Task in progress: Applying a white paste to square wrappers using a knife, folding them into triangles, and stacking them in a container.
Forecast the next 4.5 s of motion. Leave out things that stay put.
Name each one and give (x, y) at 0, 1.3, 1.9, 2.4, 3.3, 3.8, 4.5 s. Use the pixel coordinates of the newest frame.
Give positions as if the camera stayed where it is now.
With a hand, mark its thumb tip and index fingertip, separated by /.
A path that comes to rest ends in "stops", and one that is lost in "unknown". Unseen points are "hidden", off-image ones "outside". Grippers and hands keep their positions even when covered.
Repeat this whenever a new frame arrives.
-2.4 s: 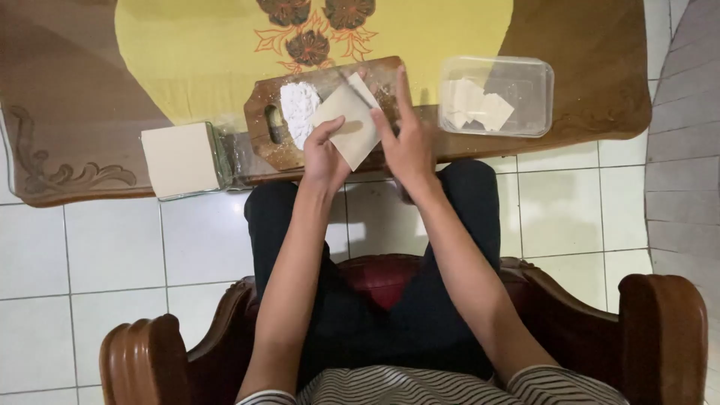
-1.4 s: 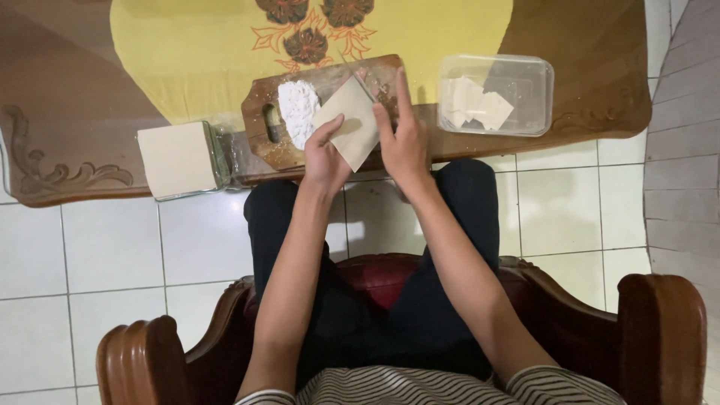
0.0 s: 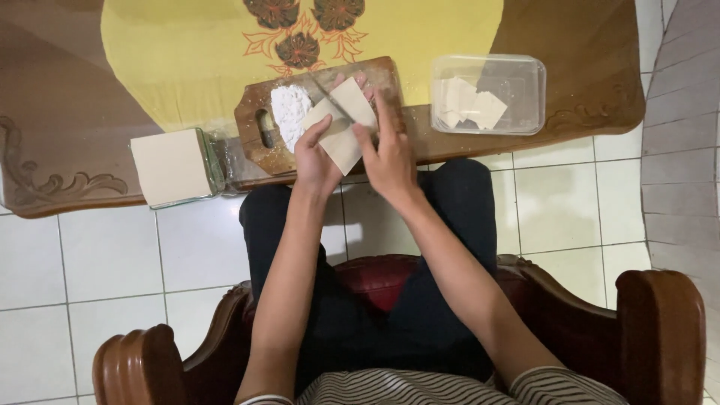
square dough wrapper: (339, 124) (335, 122) (308, 136) (321, 118) (337, 119) stops
dark-handled knife: (350, 119) (374, 99) (349, 137) (348, 140) (335, 132) (360, 127) (352, 130)
left hand: (333, 110)/(348, 98) (313, 91)/(337, 80) (245, 109)/(297, 69) (297, 95)/(312, 66) (328, 125)/(343, 97) stops
right hand: (352, 120)/(374, 86) (383, 105)/(374, 128) (334, 162)/(343, 167) (332, 155)/(342, 165) (345, 137)/(362, 145) (358, 119)/(374, 122) (353, 123)/(365, 126)

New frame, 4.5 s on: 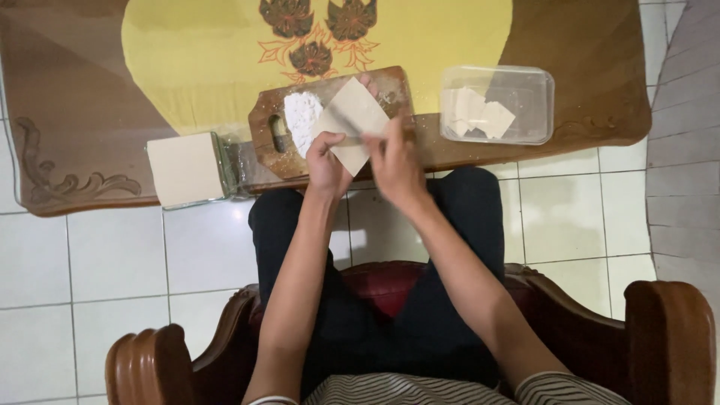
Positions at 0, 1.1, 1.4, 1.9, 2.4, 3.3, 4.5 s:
dark-handled knife: (364, 137) (351, 138) (353, 138) (376, 127) (379, 117) (380, 115) (376, 124)
left hand: (343, 130)/(357, 109) (346, 125)/(361, 108) (342, 126)/(357, 111) (342, 119)/(355, 96) (343, 129)/(330, 75) (337, 124)/(326, 77) (327, 121)/(326, 75)
right hand: (366, 130)/(378, 134) (357, 143)/(371, 143) (361, 143)/(372, 147) (372, 128)/(386, 121) (382, 122)/(390, 134) (384, 117)/(394, 124) (378, 122)/(387, 131)

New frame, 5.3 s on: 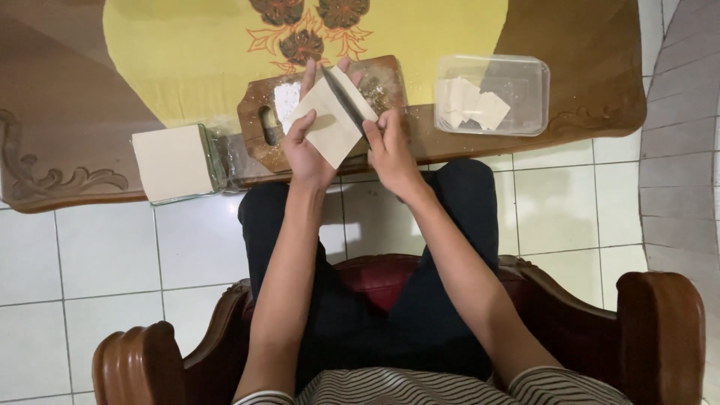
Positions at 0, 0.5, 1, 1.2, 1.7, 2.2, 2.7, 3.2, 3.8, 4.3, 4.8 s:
square dough wrapper: (332, 116) (284, 103) (312, 109) (318, 110) (331, 112) (327, 110) (333, 112) (325, 111) (320, 113) (317, 108) (328, 112)
dark-handled knife: (359, 120) (366, 125) (350, 115) (340, 129) (349, 127) (362, 119) (337, 134) (360, 115) (365, 110) (354, 118) (377, 111)
left hand: (317, 110)/(316, 60) (258, 105)/(251, 57) (296, 108)/(285, 56) (303, 111)/(297, 58) (314, 112)/(312, 62) (318, 118)/(305, 59) (310, 97)/(324, 62) (313, 111)/(308, 61) (303, 110)/(302, 62) (299, 109)/(295, 56) (297, 115)/(301, 61)
right hand: (369, 121)/(380, 132) (376, 124)/(392, 130) (361, 125)/(380, 129) (347, 135)/(370, 135) (354, 128)/(372, 133) (358, 119)/(376, 120) (341, 142)/(359, 141) (365, 117)/(377, 125) (369, 114)/(382, 121) (360, 125)/(370, 135) (353, 124)/(360, 122)

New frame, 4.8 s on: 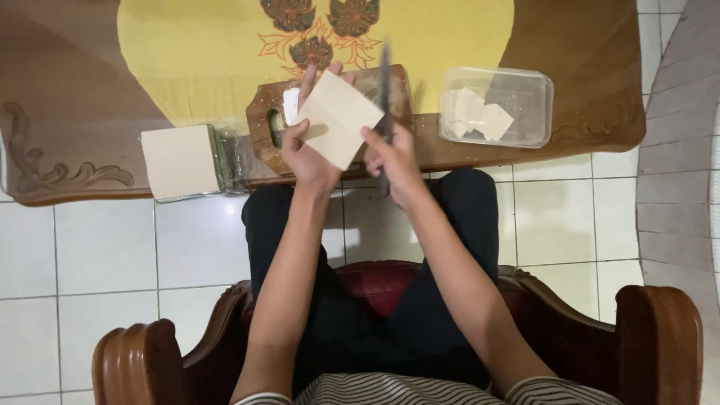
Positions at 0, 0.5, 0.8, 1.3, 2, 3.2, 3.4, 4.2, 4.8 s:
square dough wrapper: (338, 118) (363, 134) (352, 118) (351, 113) (351, 116) (335, 111) (339, 113) (341, 114) (346, 110)
dark-handled knife: (385, 119) (414, 109) (358, 133) (376, 118) (352, 129) (377, 117) (364, 129) (396, 113) (351, 141)
left hand: (308, 120)/(315, 68) (359, 133)/(364, 120) (350, 136)/(353, 117) (354, 126)/(360, 104) (350, 136)/(355, 118) (331, 109)/(332, 80) (337, 112)/(339, 88) (318, 100)/(324, 72) (332, 118)/(332, 75)
right hand: (361, 131)/(368, 129) (388, 118)/(394, 121) (373, 126)/(407, 93) (377, 117)/(411, 80) (362, 134)/(395, 96) (366, 136)/(388, 101) (369, 130)/(393, 94) (374, 122)/(378, 128) (381, 119)/(403, 90)

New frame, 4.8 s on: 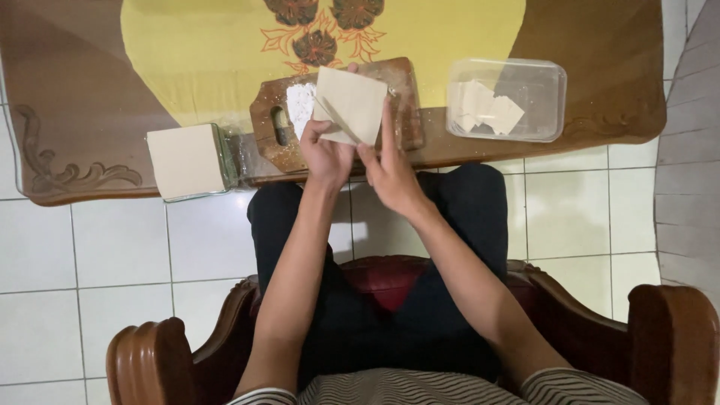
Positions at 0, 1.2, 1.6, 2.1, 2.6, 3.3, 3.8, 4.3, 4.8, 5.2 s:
square dough wrapper: (349, 106) (350, 103) (343, 103) (350, 106) (337, 105) (354, 99) (339, 92) (332, 96) (336, 98) (341, 100)
dark-handled knife: (354, 138) (357, 129) (375, 110) (363, 125) (382, 107) (404, 98) (352, 129) (361, 125) (376, 111) (357, 130)
left hand: (335, 115)/(334, 70) (336, 116)/(332, 68) (326, 118)/(332, 81) (333, 119)/(331, 80) (321, 111)/(320, 69) (344, 101)/(351, 94) (315, 98)/(343, 83) (309, 102)/(338, 86) (320, 105)/(343, 87) (323, 102)/(351, 88)
right hand: (385, 116)/(407, 84) (365, 131)/(400, 88) (380, 115)/(408, 77) (368, 123)/(392, 83) (389, 113)/(397, 91) (405, 106)/(420, 86) (357, 132)/(389, 91) (366, 126)/(396, 86) (383, 116)/(406, 83) (363, 131)/(386, 97)

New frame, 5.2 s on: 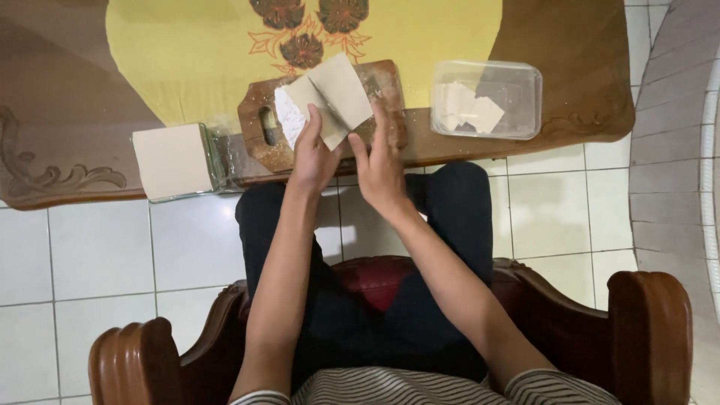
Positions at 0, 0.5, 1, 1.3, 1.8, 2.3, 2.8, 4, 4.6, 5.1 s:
square dough wrapper: (330, 99) (326, 99) (323, 109) (330, 106) (332, 107) (335, 112) (338, 113) (332, 114) stops
dark-handled knife: (345, 128) (378, 106) (356, 133) (345, 138) (363, 115) (352, 126) (345, 132) (386, 104) (369, 127) (338, 131)
left hand: (312, 101)/(339, 87) (306, 99)/(328, 86) (257, 102)/(313, 72) (321, 103)/(343, 79) (321, 115)/(330, 75) (324, 123)/(331, 74) (330, 124)/(345, 98) (311, 112)/(318, 74) (321, 117)/(323, 96) (329, 120)/(336, 93)
right hand: (352, 129)/(374, 96) (384, 104)/(397, 83) (344, 145)/(344, 157) (354, 138)/(342, 158) (369, 117)/(383, 115) (355, 126)/(388, 89) (353, 131)/(379, 94) (392, 107)/(379, 112) (344, 135)/(356, 151) (345, 128)/(364, 109)

